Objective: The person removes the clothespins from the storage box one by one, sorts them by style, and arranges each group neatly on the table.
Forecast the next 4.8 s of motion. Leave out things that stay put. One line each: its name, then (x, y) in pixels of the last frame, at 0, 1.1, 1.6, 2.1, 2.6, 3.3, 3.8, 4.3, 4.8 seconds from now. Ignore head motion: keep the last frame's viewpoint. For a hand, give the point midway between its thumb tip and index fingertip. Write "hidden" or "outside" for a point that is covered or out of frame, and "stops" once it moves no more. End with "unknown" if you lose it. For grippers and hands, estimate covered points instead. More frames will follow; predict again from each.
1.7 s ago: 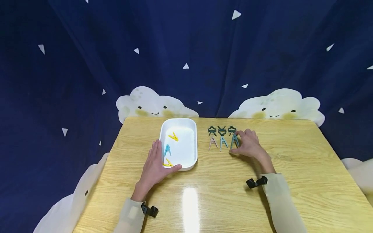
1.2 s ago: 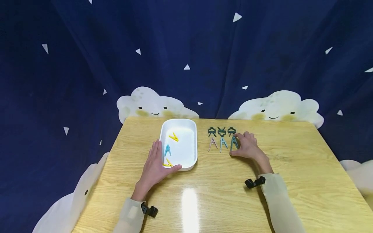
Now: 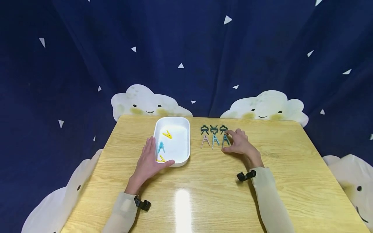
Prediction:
right hand: (224, 140) (173, 148) (164, 147) (162, 146) (162, 148) (165, 148) (166, 149) (166, 136) (173, 141)

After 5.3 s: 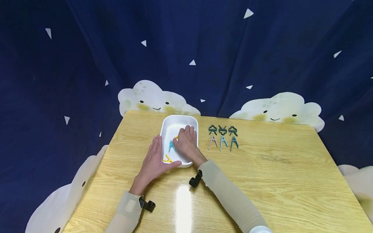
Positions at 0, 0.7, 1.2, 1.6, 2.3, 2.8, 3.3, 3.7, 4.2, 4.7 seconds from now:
yellow clothespin: (176, 138) (177, 138) (177, 138) (180, 137) (198, 141) (210, 148) (213, 151) (213, 152) stops
right hand: (180, 138) (182, 137) (180, 142) (183, 139) (200, 144) (212, 152) (216, 155) (216, 155) (216, 154) (209, 150)

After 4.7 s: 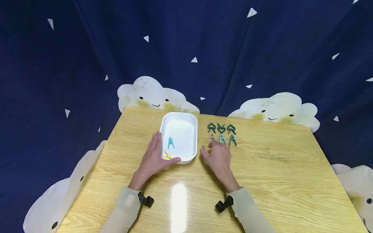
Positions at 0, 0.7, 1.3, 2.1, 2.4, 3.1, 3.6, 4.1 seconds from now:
yellow clothespin: (168, 156) (168, 156) (168, 156) (170, 155) (170, 155) (172, 155) (171, 155) (176, 148)
right hand: (208, 148) (186, 145) (173, 150) (174, 154) (175, 154) (174, 153) (173, 156) (182, 150)

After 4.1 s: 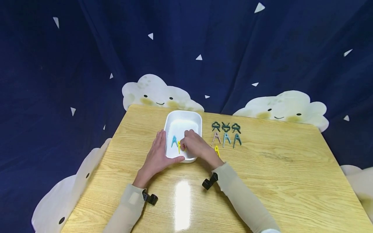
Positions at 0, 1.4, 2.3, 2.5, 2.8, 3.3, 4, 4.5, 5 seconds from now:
yellow clothespin: (180, 147) (182, 145) (183, 144) (185, 144) (188, 143) (195, 144) (208, 146) (220, 148) (228, 150)
right hand: (186, 149) (182, 148) (184, 147) (185, 147) (188, 145) (195, 146) (208, 147) (219, 149) (227, 152)

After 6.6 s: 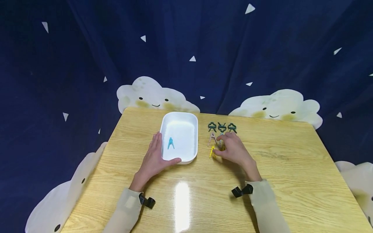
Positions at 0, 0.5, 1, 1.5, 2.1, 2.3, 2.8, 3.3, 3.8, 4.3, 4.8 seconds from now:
light blue clothespin: (171, 143) (171, 143) (171, 143) (171, 143) (171, 143) (171, 143) (171, 143) (170, 143) (171, 144) (174, 144) (181, 143)
right hand: (217, 146) (205, 146) (194, 146) (183, 147) (176, 145) (176, 145) (173, 145) (172, 146) (171, 145) (175, 145) (181, 143)

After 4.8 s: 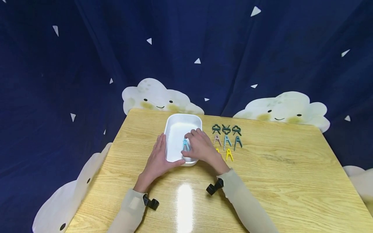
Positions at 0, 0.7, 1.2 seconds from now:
light blue clothespin: (185, 144) (199, 146) (214, 150)
right hand: (185, 145) (199, 147) (214, 150)

